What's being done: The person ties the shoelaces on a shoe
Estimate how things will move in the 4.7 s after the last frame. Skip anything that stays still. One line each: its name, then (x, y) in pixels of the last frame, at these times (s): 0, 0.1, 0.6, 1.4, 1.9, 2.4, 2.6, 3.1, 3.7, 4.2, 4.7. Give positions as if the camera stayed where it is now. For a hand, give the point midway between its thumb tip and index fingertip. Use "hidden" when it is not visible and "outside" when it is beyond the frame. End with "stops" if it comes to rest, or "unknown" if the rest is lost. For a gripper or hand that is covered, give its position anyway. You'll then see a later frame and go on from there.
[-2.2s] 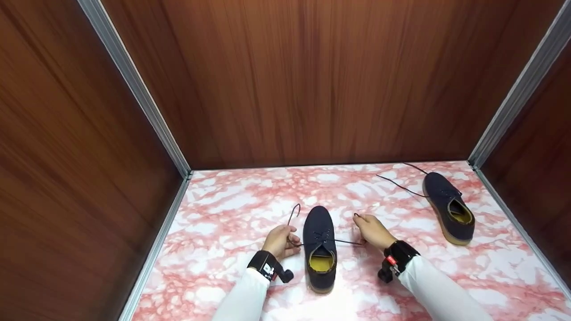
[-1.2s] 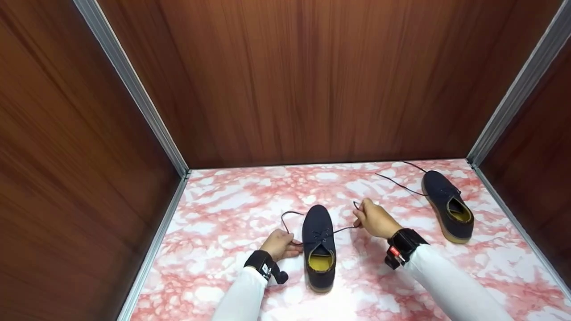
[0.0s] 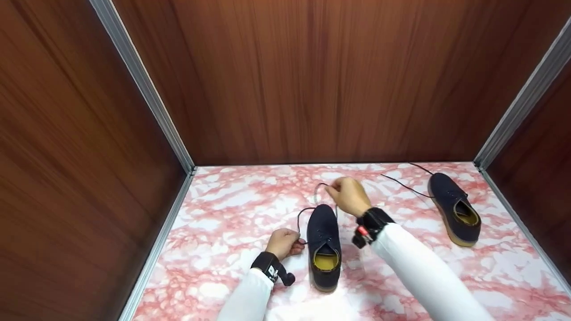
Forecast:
dark shoelace: (327, 237) (325, 237) (325, 235) (310, 240) (309, 240) (309, 240) (309, 240) (308, 238) (305, 223) stops
left hand: (306, 234) (306, 234) (306, 234) (307, 234) (308, 234) (308, 235) (308, 234) (303, 229) (285, 216) (289, 220) (292, 222)
right hand: (331, 189) (321, 187) (330, 205) (321, 237) (323, 241) (322, 242) (323, 240) stops

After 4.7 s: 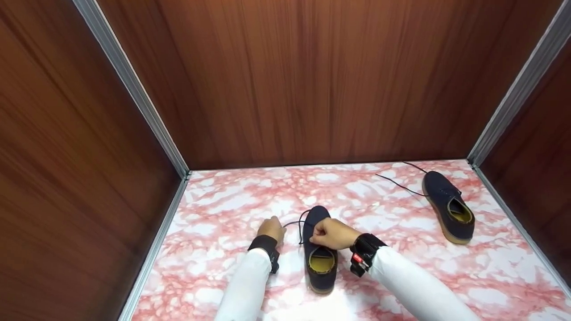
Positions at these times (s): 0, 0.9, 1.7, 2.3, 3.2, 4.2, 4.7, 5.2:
dark shoelace: (301, 225) (302, 228) (304, 228) (308, 229) (318, 237) (320, 237) (322, 239) (326, 240)
left hand: (287, 225) (282, 225) (286, 232) (296, 228) (309, 235) (311, 238) (319, 234) (325, 228)
right hand: (320, 239) (320, 233) (323, 226) (328, 220) (330, 221) (333, 219) (334, 218) (332, 214)

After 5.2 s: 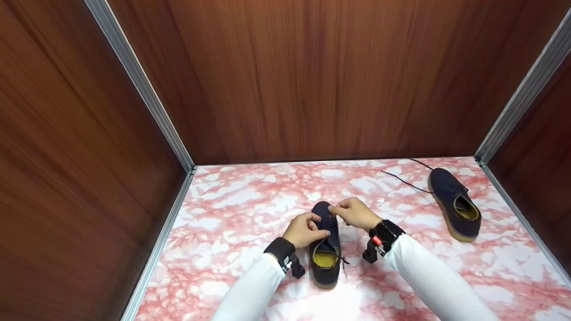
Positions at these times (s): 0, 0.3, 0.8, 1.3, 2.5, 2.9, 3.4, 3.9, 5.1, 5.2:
right hand: (336, 210) (343, 206) (346, 223) (336, 243) (344, 241) (341, 237) (344, 234) (338, 229) stops

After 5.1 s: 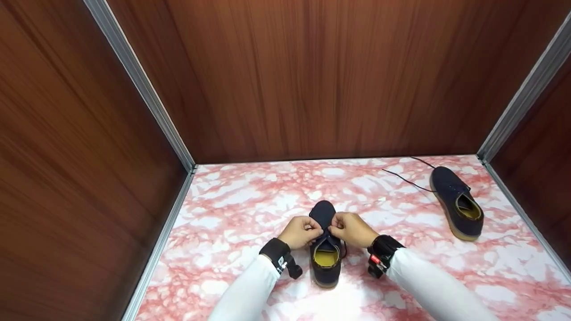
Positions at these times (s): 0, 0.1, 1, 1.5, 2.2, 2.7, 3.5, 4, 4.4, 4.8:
left hand: (326, 229) (327, 230) (326, 232) (326, 232) (327, 231) (315, 219) (328, 225) stops

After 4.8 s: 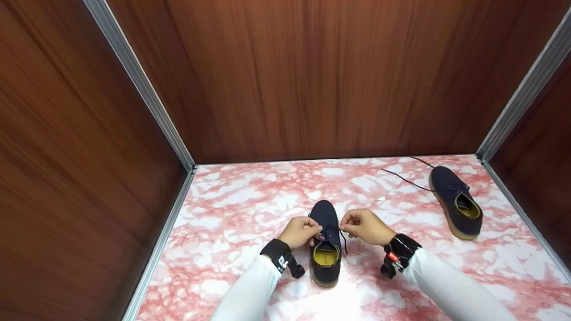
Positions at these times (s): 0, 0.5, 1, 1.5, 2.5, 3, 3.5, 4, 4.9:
left hand: (326, 227) (326, 228) (326, 228) (323, 225) (312, 222) (305, 225) (302, 227) (308, 228) (313, 230)
right hand: (345, 226) (340, 236) (335, 239) (340, 230) (352, 222) (360, 224) (357, 225) (347, 239) (353, 235)

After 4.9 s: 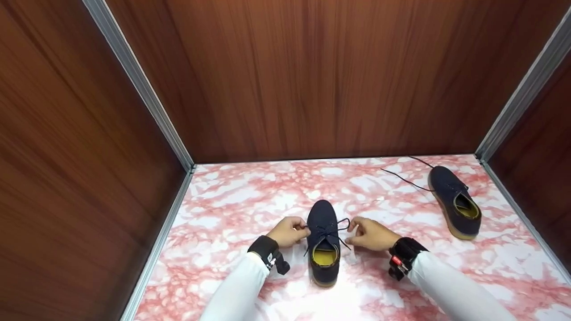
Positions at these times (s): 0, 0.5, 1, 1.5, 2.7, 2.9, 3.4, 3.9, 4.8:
left hand: (312, 230) (312, 234) (310, 233) (306, 228) (295, 233) (296, 234) (297, 237) (301, 236) (304, 243)
right hand: (352, 235) (349, 225) (354, 224) (359, 223) (365, 224) (365, 224) (364, 225) (363, 227) (355, 240)

